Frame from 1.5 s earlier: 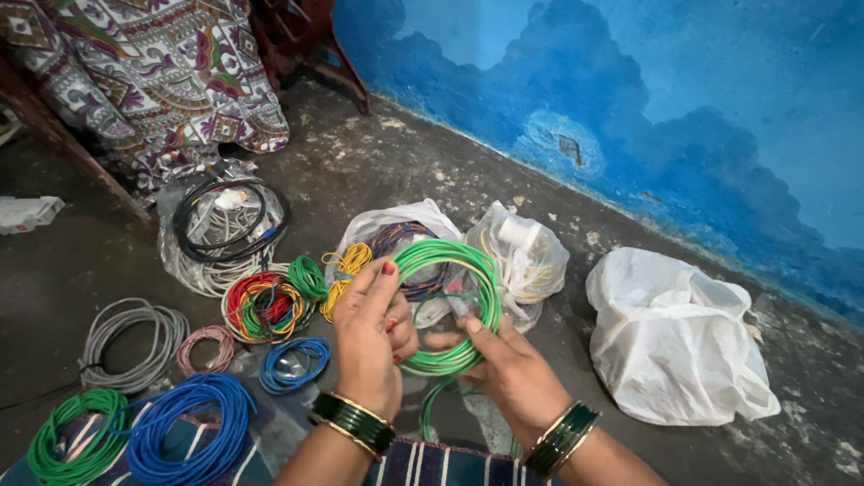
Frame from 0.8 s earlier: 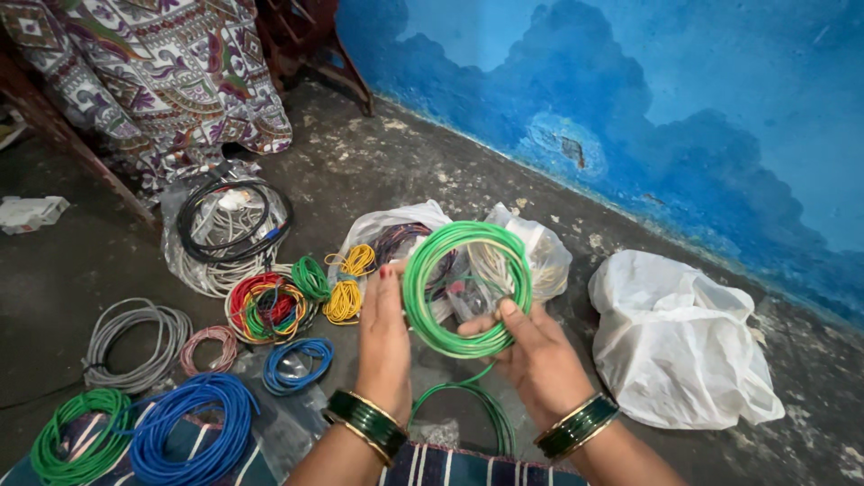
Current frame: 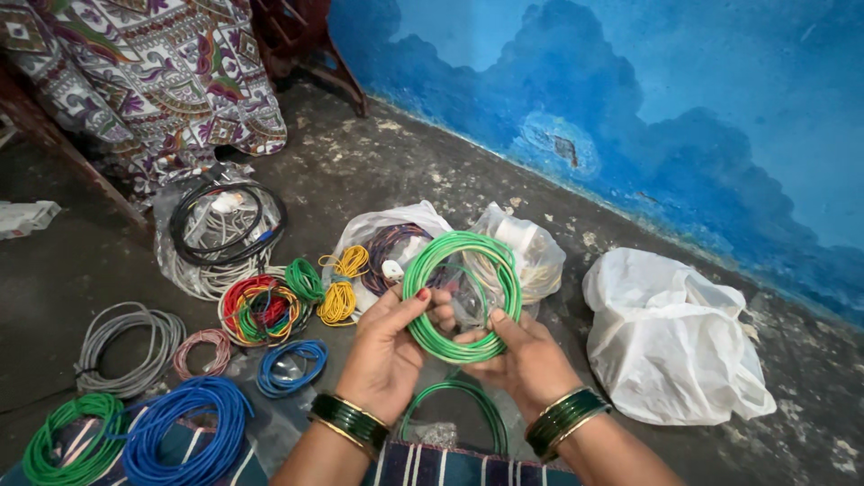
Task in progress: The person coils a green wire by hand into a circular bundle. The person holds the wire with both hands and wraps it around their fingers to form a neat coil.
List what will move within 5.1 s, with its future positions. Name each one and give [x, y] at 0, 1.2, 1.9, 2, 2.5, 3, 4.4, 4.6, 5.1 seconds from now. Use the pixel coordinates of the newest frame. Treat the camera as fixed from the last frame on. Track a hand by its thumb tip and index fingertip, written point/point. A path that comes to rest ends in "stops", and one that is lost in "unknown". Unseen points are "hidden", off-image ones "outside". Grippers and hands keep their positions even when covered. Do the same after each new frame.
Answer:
light green wire coil: [462, 297] [447, 322] [434, 325] [430, 325] [437, 335] [423, 321] [472, 385] stops
left hand: [421, 295]/[430, 285] [401, 278]/[420, 292] [395, 275]/[395, 309] [390, 273]/[392, 308] [401, 275]/[391, 312] [384, 264]/[380, 300] [433, 294]/[475, 353] [445, 311]/[462, 364] [455, 323]/[438, 361]
right hand: [498, 312]/[478, 313] [479, 330]/[469, 340] [459, 333]/[456, 341] [467, 324]/[473, 330] [496, 316]/[478, 325] [504, 295]/[489, 284] [490, 338]/[485, 356] [491, 342]/[487, 356] [488, 336]/[478, 348]

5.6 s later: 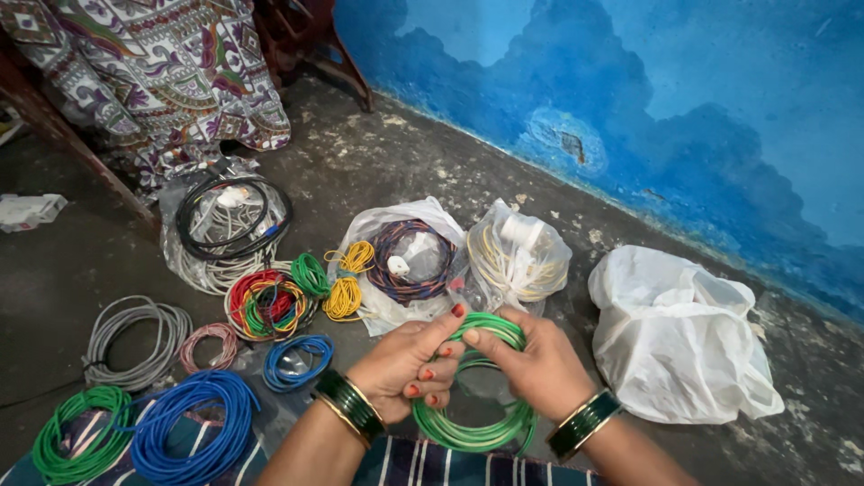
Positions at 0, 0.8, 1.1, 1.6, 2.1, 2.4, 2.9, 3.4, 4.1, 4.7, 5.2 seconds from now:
light green wire coil: [474, 382] [476, 385] [475, 382] [476, 385] [485, 379] [481, 368] [440, 299] [480, 298] [492, 408] [449, 351] [427, 305]
left hand: [456, 307]/[440, 353] [448, 298]/[445, 356] [449, 297]/[441, 351] [464, 309]/[452, 355] [468, 316]/[467, 350] [466, 307]/[462, 338] [384, 254]/[385, 288] [426, 283]/[455, 287] [475, 322]/[478, 368] [426, 274]/[405, 318] [353, 248]/[363, 307]
right hand: [472, 336]/[487, 350] [475, 330]/[484, 350] [473, 331]/[474, 344] [472, 330]/[482, 353] [485, 324]/[485, 340] [493, 311]/[480, 319] [490, 310]/[455, 309] [532, 296]/[512, 295] [490, 364]/[472, 352] [497, 327]/[471, 332] [438, 374]/[444, 304]

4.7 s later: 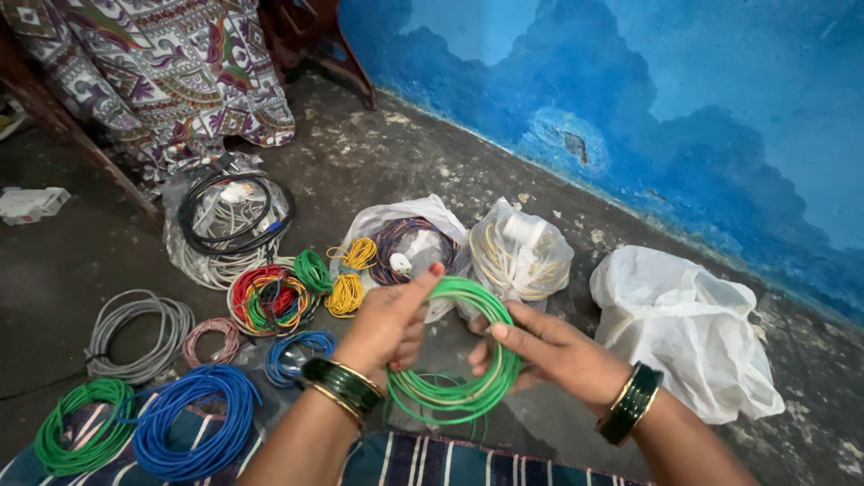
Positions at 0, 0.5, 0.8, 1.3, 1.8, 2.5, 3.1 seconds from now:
light green wire coil: [454, 348] [433, 302] [441, 302] [447, 312] [486, 322] [485, 404] [459, 311]
left hand: [432, 271]/[411, 314] [359, 245]/[368, 304] [362, 254]/[379, 309] [365, 277]/[396, 326] [406, 284]/[462, 303] [507, 355]/[484, 382] [412, 256]/[413, 295]
right hand: [502, 325]/[476, 330] [443, 370]/[449, 302] [457, 355]/[459, 300] [469, 333]/[470, 302] [514, 300]/[505, 295] [474, 394]/[468, 298] [500, 300]/[480, 281]

